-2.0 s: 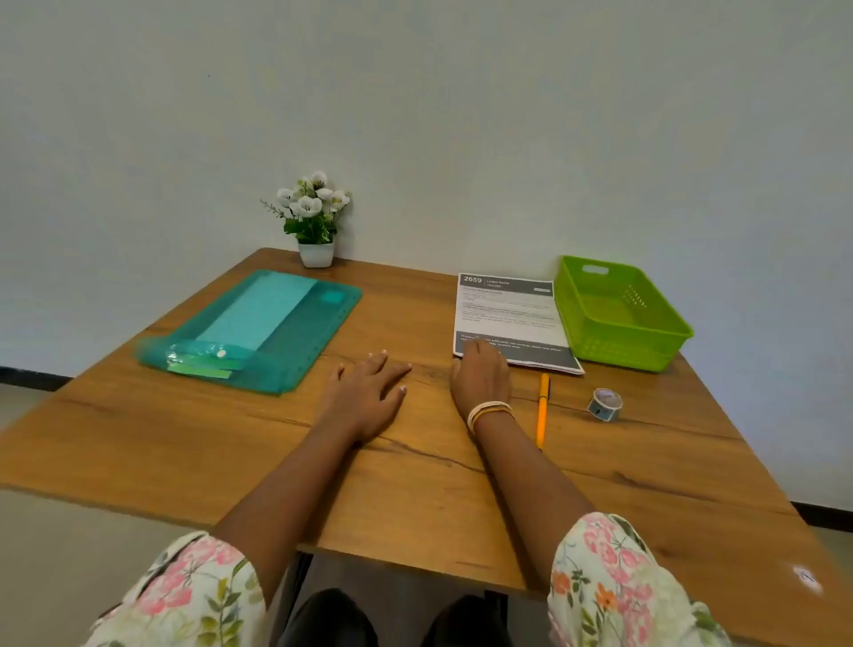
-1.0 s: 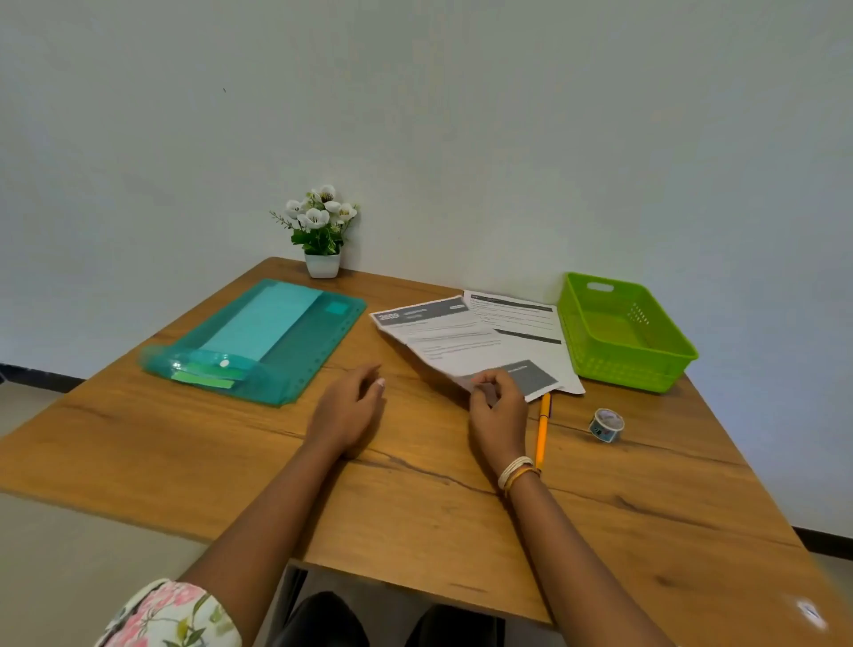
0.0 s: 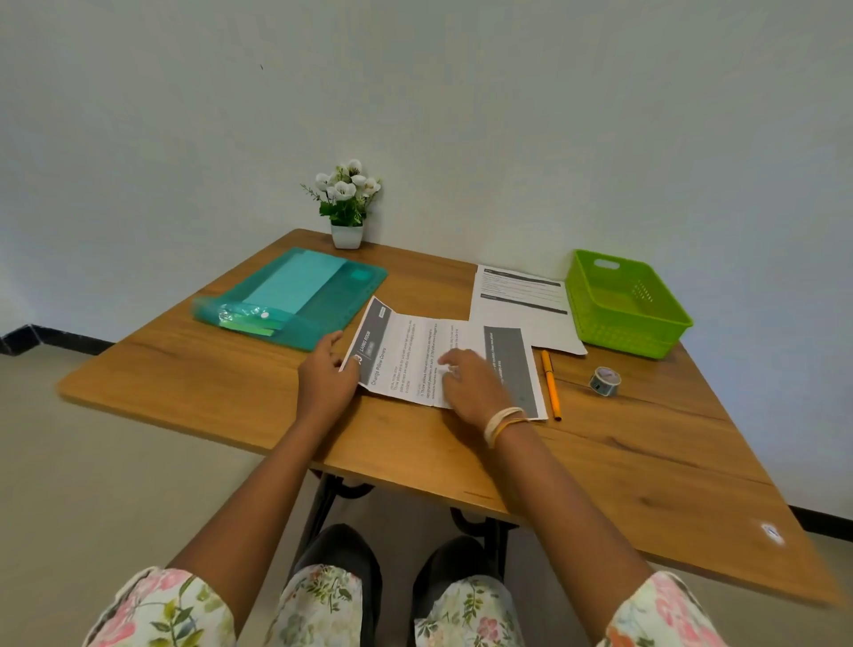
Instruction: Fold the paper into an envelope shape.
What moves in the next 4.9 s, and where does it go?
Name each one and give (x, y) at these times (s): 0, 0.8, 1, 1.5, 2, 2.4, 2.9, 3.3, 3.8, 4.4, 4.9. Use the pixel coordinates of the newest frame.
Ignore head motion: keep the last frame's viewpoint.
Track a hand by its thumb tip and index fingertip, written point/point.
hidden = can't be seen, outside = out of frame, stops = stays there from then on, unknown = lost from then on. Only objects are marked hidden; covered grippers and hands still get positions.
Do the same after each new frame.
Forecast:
printed paper sheet: (440, 360) (454, 358) (458, 355) (455, 359) (451, 358) (452, 357) (469, 359) (462, 360) (450, 359) (436, 354) (432, 355)
left hand: (355, 354)/(341, 330) (373, 350)/(384, 336) (389, 366)/(392, 360) (390, 370)/(389, 353) (362, 350)/(367, 333) (362, 351)/(367, 338) (421, 373)/(419, 347) (424, 382)/(421, 358) (411, 356)/(414, 333) (390, 349)/(387, 333) (409, 364)/(402, 337)
right hand: (445, 371)/(439, 362) (417, 369)/(411, 360) (434, 361)/(424, 354) (418, 382)/(420, 367) (417, 384)/(418, 367) (417, 380)/(417, 369) (428, 361)/(431, 345) (453, 383)/(461, 365) (442, 379)/(442, 367) (421, 371)/(424, 366) (428, 384)/(437, 367)

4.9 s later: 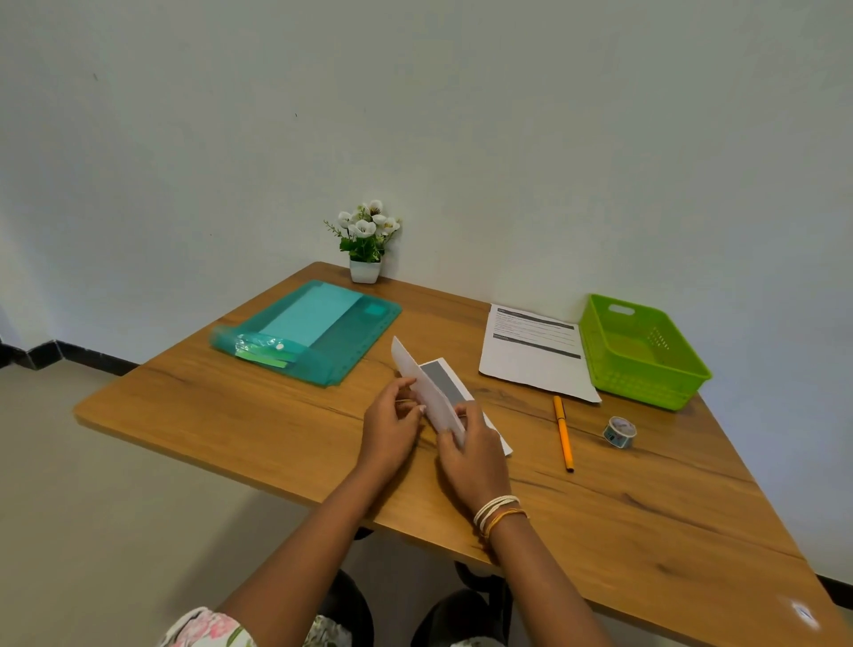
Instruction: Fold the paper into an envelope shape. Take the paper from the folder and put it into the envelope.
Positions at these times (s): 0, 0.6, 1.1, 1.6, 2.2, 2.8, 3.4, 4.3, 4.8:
printed paper sheet: (443, 396) (436, 409) (443, 408) (442, 410) (443, 414) (465, 396) (443, 383) stops
teal plastic folder: (312, 332) (312, 332) (312, 332) (312, 332) (312, 332) (312, 332) (312, 332) (326, 344) (319, 350)
left hand: (419, 405)/(413, 376) (431, 415)/(433, 401) (431, 423)/(434, 392) (415, 418)/(412, 386) (412, 420)/(397, 385) (419, 421)/(408, 387) (325, 393)/(312, 369) (279, 369)/(293, 353) (291, 383)/(306, 371)
right hand: (437, 426)/(447, 409) (471, 424)/(488, 397) (448, 416)/(447, 384) (459, 416)/(467, 388) (457, 420)/(470, 387) (454, 411)/(480, 382) (346, 376)/(346, 361) (349, 388)/(351, 371) (341, 386)/(349, 378)

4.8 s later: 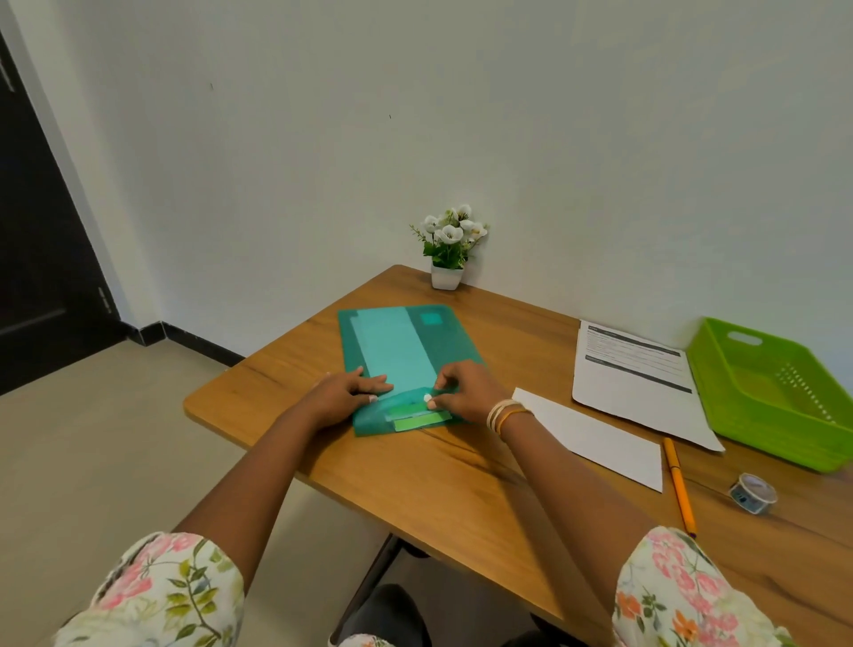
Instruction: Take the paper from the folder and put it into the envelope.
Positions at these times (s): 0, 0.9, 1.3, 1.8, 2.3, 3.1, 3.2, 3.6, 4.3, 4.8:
printed paper sheet: (589, 436) (589, 436) (589, 436) (589, 436) (589, 436) (589, 436) (589, 436) (589, 436) (645, 464) (599, 470)
teal plastic folder: (407, 363) (417, 361) (415, 361) (418, 359) (409, 355) (419, 353) (411, 352) (396, 344) (381, 344) (381, 344)
white envelope: hidden hidden hidden (409, 382) (456, 364) (477, 325) (456, 362) (459, 362) (489, 372) (480, 365)
left hand: (376, 394)/(391, 382) (373, 376)/(379, 373) (365, 368)/(371, 369) (374, 374)/(381, 374) (391, 385)/(394, 390) (387, 389)/(392, 374) (380, 389)/(387, 376) (385, 385)/(351, 356) (449, 399)/(457, 381) (496, 406)/(495, 397)
right hand: (427, 402)/(436, 395) (435, 399)/(436, 401) (416, 384)/(414, 371) (423, 403)/(430, 405) (489, 352)/(494, 331) (506, 345)/(519, 309) (472, 387)/(474, 356) (479, 414)/(476, 398) (526, 405)/(526, 386) (539, 427)/(579, 409)

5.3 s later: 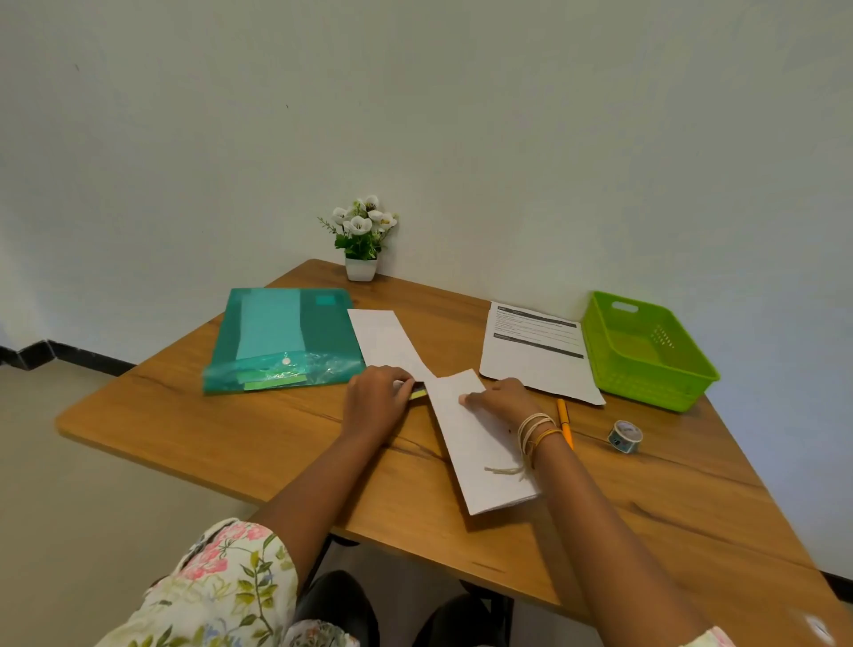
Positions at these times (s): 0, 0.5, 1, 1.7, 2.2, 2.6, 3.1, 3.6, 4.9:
printed paper sheet: (478, 443) (452, 453) (445, 438) (428, 446) (437, 429) (441, 435) (429, 428) (404, 421) hidden
white envelope: (388, 347) (391, 348) (390, 348) (398, 351) (405, 351) (399, 359) (399, 365) (395, 366) (413, 375)
left hand: (412, 376)/(410, 376) (413, 378)/(412, 374) (407, 375)/(405, 371) (408, 380)/(409, 375) (396, 365)/(395, 345) (380, 345)/(428, 363) (391, 345)/(425, 371) (381, 348)/(426, 369) (412, 407)/(417, 401)
right hand: (459, 395)/(484, 402) (427, 412)/(454, 407) (432, 405)/(455, 407) (421, 415)/(441, 410) (436, 409)/(444, 410) (431, 413)/(433, 406) (431, 420)/(429, 414) (424, 432)/(421, 409) (435, 433)/(433, 419)

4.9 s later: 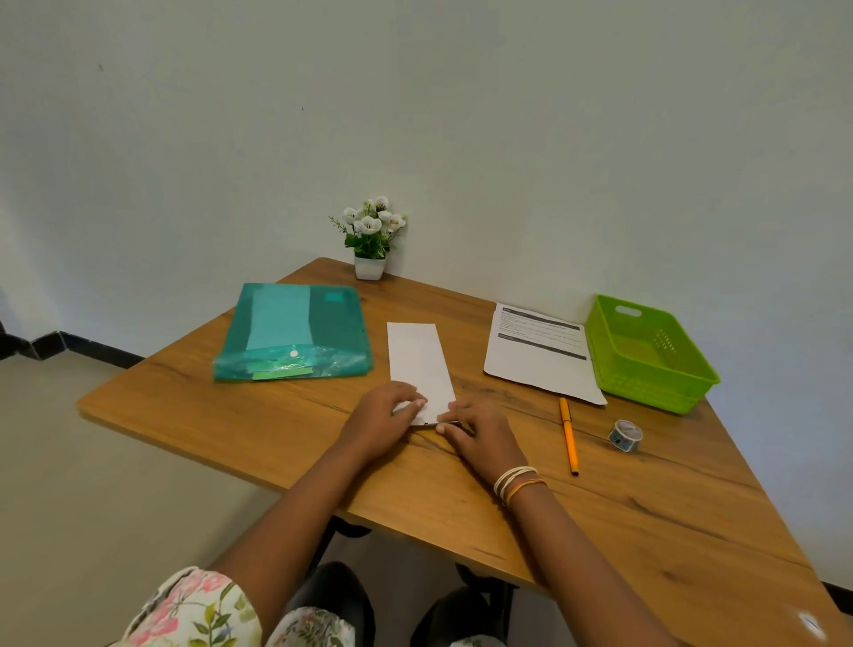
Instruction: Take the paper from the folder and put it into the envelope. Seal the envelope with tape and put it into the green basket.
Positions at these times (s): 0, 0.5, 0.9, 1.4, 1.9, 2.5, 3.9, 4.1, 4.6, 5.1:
white envelope: (420, 370) (419, 372) (418, 377) (418, 377) (415, 364) (436, 394) (468, 391) stops
roll of patterned tape: (625, 435) (625, 435) (625, 435) (625, 435) (625, 435) (625, 435) (603, 419) (538, 421) (507, 407) (504, 410)
left hand: (418, 400)/(422, 395) (423, 416)/(429, 408) (413, 431)/(425, 408) (411, 436)/(419, 408) (409, 418)/(414, 377) (372, 392)/(384, 387) (524, 409)/(530, 390) (525, 411)/(542, 385) (492, 398)/(506, 387) (493, 399)/(506, 397)
right hand: (439, 426)/(438, 413) (446, 416)/(443, 412) (449, 426)/(447, 412) (445, 416)/(460, 411) (417, 394)/(421, 409) (477, 395)/(479, 382) (605, 425)/(601, 413) (554, 408)/(543, 418) (525, 399)/(519, 401) (514, 406)/(515, 403)

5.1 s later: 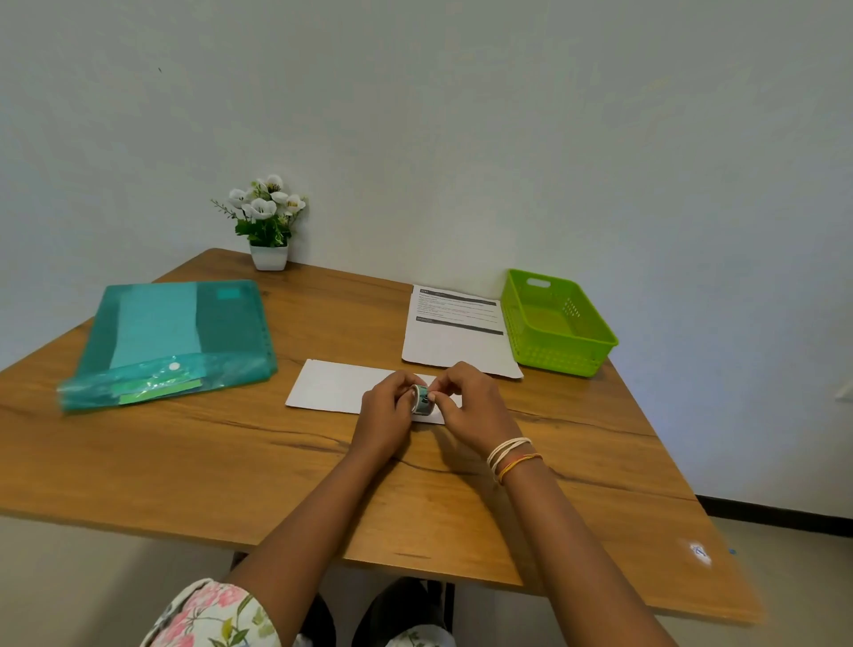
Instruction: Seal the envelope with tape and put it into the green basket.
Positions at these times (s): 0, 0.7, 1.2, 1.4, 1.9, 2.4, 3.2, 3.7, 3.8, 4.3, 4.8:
white envelope: (357, 388) (357, 388) (357, 388) (357, 388) (357, 388) (357, 388) (357, 388) (357, 388) (357, 388) (357, 388) (369, 405)
roll of patterned tape: (421, 399) (470, 401) (520, 407) stops
stamp-like piece of tape: hidden (489, 397) (557, 407) (541, 400) (452, 387) (442, 389) (439, 387) (439, 387) (439, 387) (438, 387) hidden
left hand: (410, 388)/(423, 385) (458, 388)/(475, 379) (519, 400)/(522, 390) (500, 376)/(504, 361) (429, 398)/(424, 379) (424, 398)/(430, 378) (425, 401)/(439, 385) (423, 401)/(436, 385) (424, 401)/(435, 384) (427, 401)/(435, 386) (347, 393)/(311, 375)
right hand: (431, 393)/(431, 390) (500, 397)/(499, 391) (564, 405)/(562, 397) (547, 398)/(547, 390) (454, 377)/(450, 374) (448, 379)/(440, 381) (445, 383)/(443, 377) (446, 393)/(437, 379) (445, 395)/(437, 376) (445, 403)/(445, 384) (415, 398)/(445, 390)

